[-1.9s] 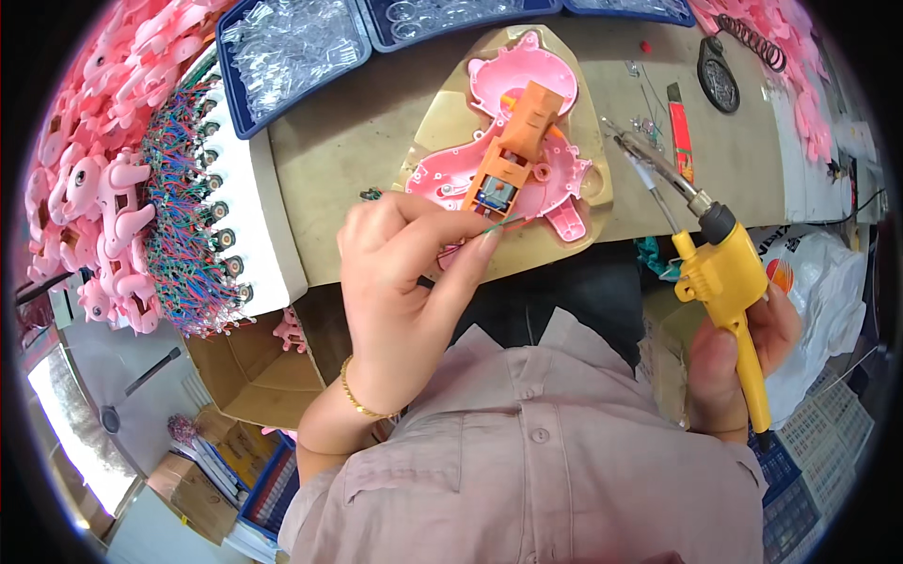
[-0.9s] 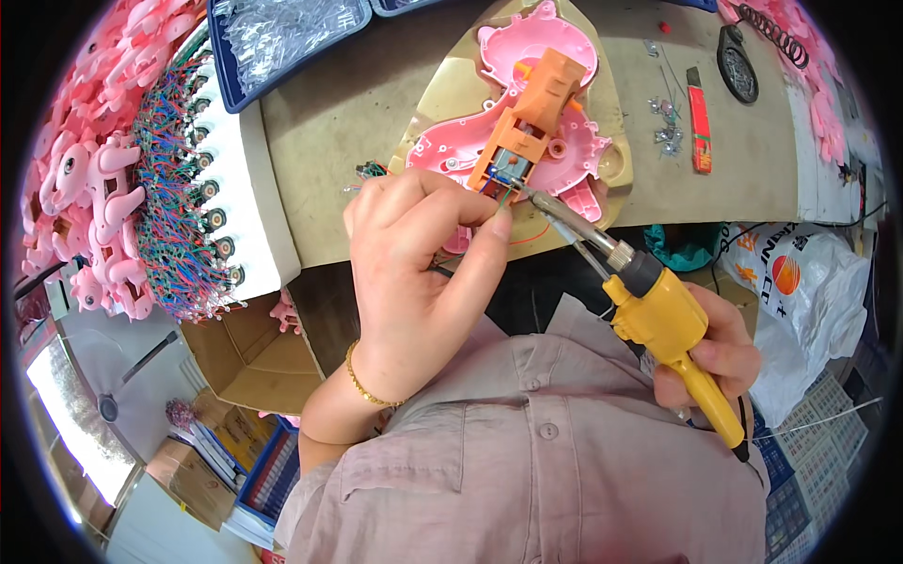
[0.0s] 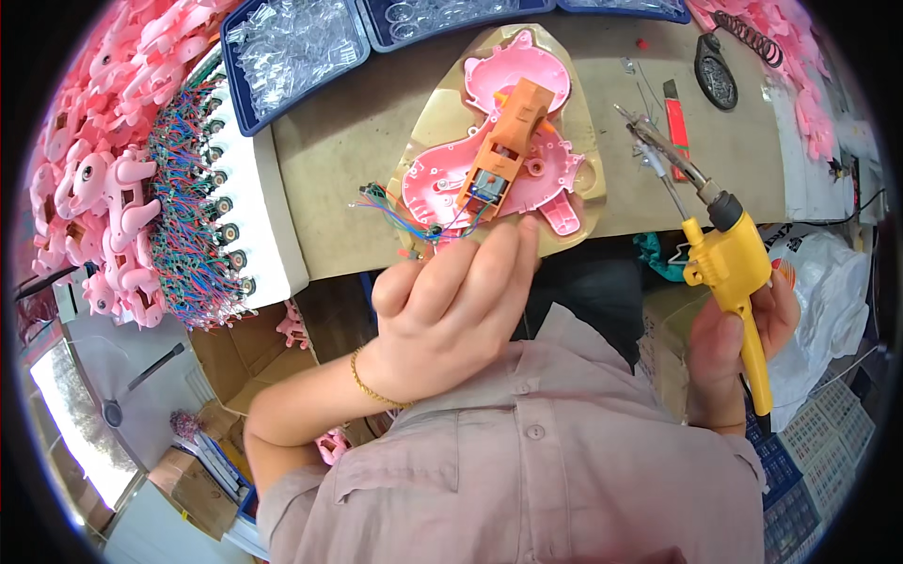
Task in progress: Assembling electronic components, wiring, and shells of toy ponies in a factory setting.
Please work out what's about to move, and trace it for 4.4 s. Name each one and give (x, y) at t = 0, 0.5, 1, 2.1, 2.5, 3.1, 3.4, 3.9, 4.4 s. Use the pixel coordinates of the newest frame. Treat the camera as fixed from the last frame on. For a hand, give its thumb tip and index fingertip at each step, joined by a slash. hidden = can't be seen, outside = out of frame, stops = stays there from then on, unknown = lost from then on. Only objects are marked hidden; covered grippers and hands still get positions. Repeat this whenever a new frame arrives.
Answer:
yellow soldering iron: (731, 261) (781, 232) (745, 207) (642, 286) (658, 278) (829, 118) (799, 100) stops
orange gearbox module: (508, 147) (493, 156) (479, 167) (471, 153) (478, 140) (477, 163) (477, 163) (467, 133) (521, 185)
wire harness with circuit board and speaker: (395, 214) hidden hidden hidden hidden hidden (399, 232) (362, 199) (417, 142)
left hand: (500, 258)/(506, 238) (537, 149)/(537, 127) (474, 208)/(473, 191) (500, 196)/(489, 194) (504, 185)/(494, 183) (375, 153)/(372, 139) (371, 225)/(367, 213) (364, 180)/(358, 156) (432, 209)/(431, 178)
right hand: (721, 335)/(768, 270) (785, 281)/(804, 243) (760, 273)/(780, 213) (658, 361)/(644, 275) (684, 333)/(656, 255) (830, 147)/(841, 125) (746, 158)/(746, 142) (508, 108)/(494, 88) (558, 172)/(540, 140)

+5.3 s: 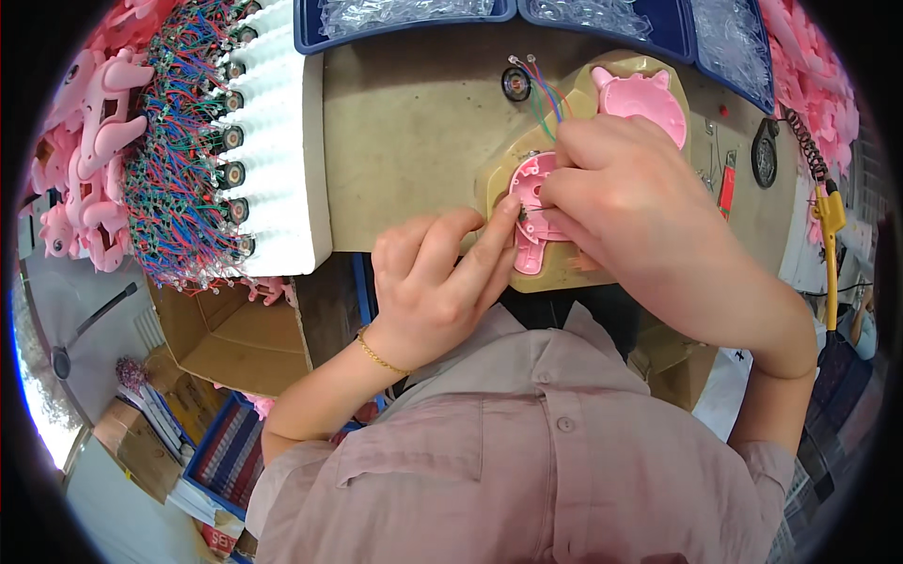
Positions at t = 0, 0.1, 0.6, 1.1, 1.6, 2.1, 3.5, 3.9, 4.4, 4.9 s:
orange gearbox module: (587, 259) (587, 259) (587, 259) (587, 259) (632, 222) (588, 275) (588, 275) (588, 275) (588, 275) (579, 271)
wire harness with circuit board and speaker: (547, 110) (544, 108) (545, 99) (521, 70) (559, 114) (607, 143) (592, 126) (589, 144) (590, 143) (601, 91)
left hand: (497, 245)/(511, 206) (493, 247)/(509, 208) (484, 253)/(506, 207) (481, 263)/(509, 205) (561, 128)/(550, 111) (596, 187)/(595, 166) (572, 147)/(564, 123) (584, 155)/(576, 140) (583, 151)/(576, 133) (581, 115)/(554, 99)
right hand: (574, 225)/(584, 212) (573, 226)/(584, 212) (565, 222)/(573, 203) (530, 200)/(532, 152) (671, 219)/(674, 204) (656, 162)/(652, 146) (595, 202)/(597, 184) (602, 199)/(598, 181) (605, 192)/(596, 177) (594, 321)/(620, 245)

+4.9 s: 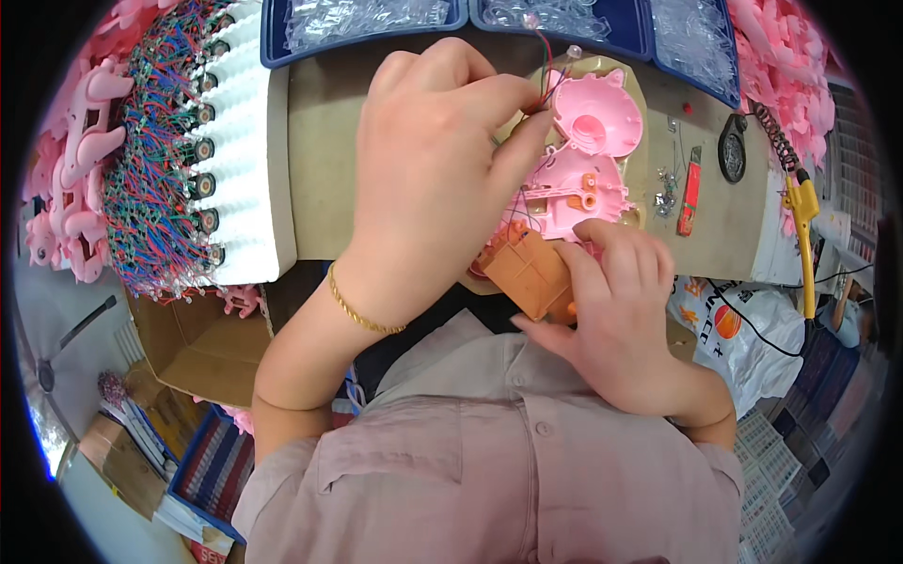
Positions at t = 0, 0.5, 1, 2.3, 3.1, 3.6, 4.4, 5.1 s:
orange gearbox module: (531, 271) (535, 217) (537, 209) (584, 194) (556, 193) stops
wire harness with circuit board and speaker: (545, 93) (503, 131) (503, 131) (503, 131) (525, 143) (542, 116) (546, 145) (537, 146)
left hand: (525, 118)/(499, 104) (440, 199)/(433, 161) (459, 266)/(478, 228) (538, 231)/(569, 183) (525, 159)/(506, 130) (539, 170)/(534, 140) (520, 168)/(505, 155) (517, 154)/(514, 148)
right hand: (554, 321)/(573, 244) (595, 239)/(555, 170) (587, 236)/(551, 161) (606, 238)/(622, 177) (584, 119)/(557, 120) (578, 118)/(558, 105) (613, 133)/(610, 118) (587, 134)/(600, 131)

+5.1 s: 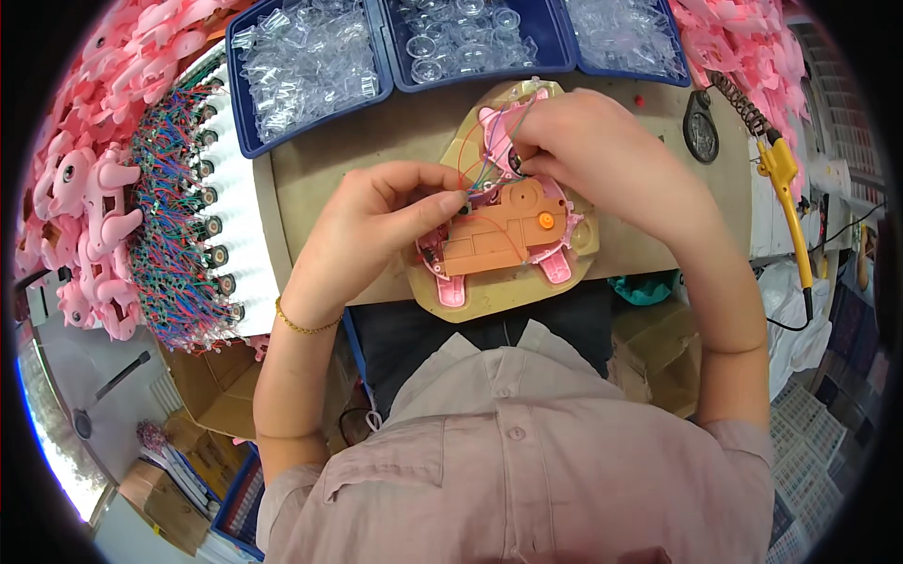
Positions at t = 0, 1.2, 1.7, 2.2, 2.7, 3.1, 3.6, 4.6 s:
wire harness with circuit board and speaker: (480, 183) (529, 214) (493, 221) (493, 227) (485, 234) stops
left hand: (459, 196)/(463, 189) (536, 250)/(539, 225) (478, 269)/(487, 240) (496, 286)/(527, 257) (502, 298)/(513, 274) (504, 296)/(524, 264) (509, 295)/(517, 275) (292, 43)/(280, 8)
right hand: (531, 158)/(543, 152) (625, 258)/(602, 252) (609, 238)/(618, 229) (601, 267)/(600, 266) (586, 221)/(577, 202) (584, 232)/(584, 217) (583, 229)/(593, 216) (524, 32)/(520, 26)

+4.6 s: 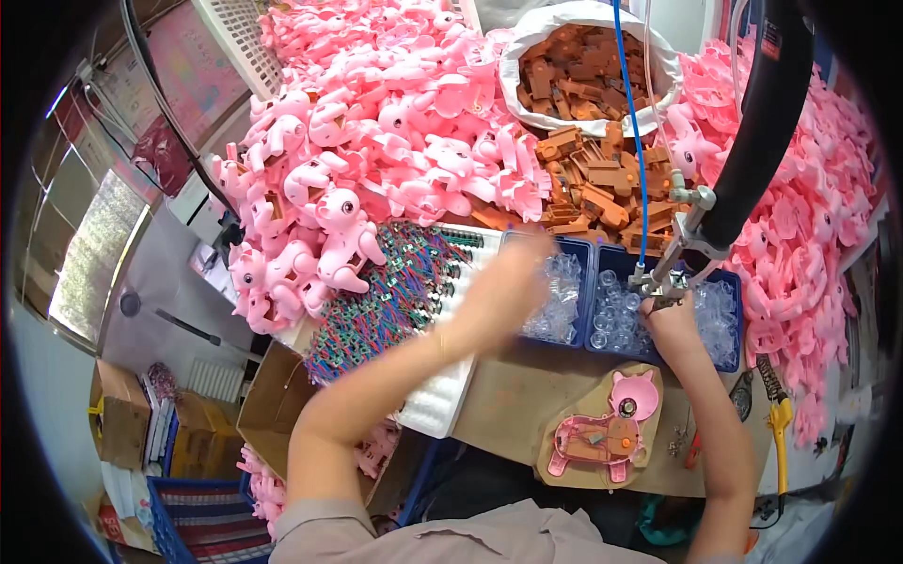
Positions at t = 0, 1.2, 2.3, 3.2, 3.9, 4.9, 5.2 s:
pink pony shell half with legs and eye: hidden (382, 278) (508, 388) (576, 420) (584, 416) (644, 448) (633, 425)
left hand: (544, 287)/(547, 260) (359, 301)/(401, 282) (489, 423)/(510, 386) (577, 444)/(571, 423) (574, 448)/(571, 428) (605, 440)/(633, 431) (574, 453)/(591, 432)
right hand: (649, 317)/(648, 312) (625, 468)/(643, 450) (628, 476)/(615, 462) (598, 461)/(600, 450) (590, 448)/(597, 439) (625, 462)/(614, 422) (622, 452)/(603, 406)

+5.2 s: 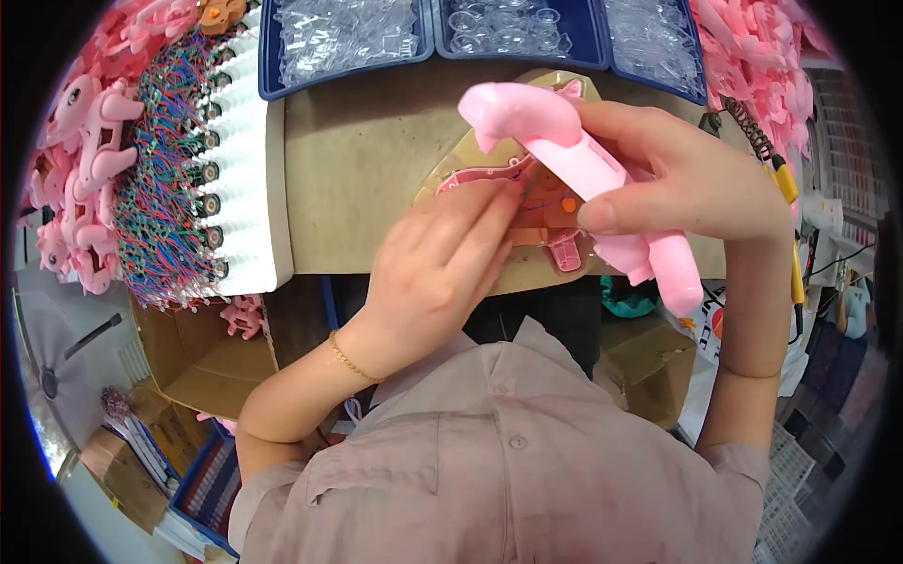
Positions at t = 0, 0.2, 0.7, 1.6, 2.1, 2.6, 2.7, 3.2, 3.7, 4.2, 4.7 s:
wire harness with circuit board and speaker: hidden (523, 193) (488, 204) hidden hidden hidden hidden hidden hidden hidden hidden
pink pony shell half with legs and eye: (593, 176) (598, 189) (582, 180) (526, 197) (524, 194) (516, 189) (528, 172) (549, 176) stops
left hand: (492, 242)/(510, 199) (493, 248)/(514, 204) (511, 290)/(521, 231) (424, 278)/(432, 237) (430, 267)/(442, 223) (460, 240)/(455, 184) (508, 233)/(500, 157) (514, 248)/(560, 165) (519, 253)/(547, 170) (527, 236)/(532, 189) (529, 233)/(539, 183)
right hand: (590, 236)/(519, 147) (598, 243)/(536, 154) (588, 235)/(544, 161) (567, 249)/(495, 165) (571, 256)/(501, 168) (560, 248)/(503, 165) (554, 244)/(512, 183) (565, 271)/(552, 293) (604, 234)/(602, 212) (534, 72)/(547, 86) (561, 55)/(561, 85)

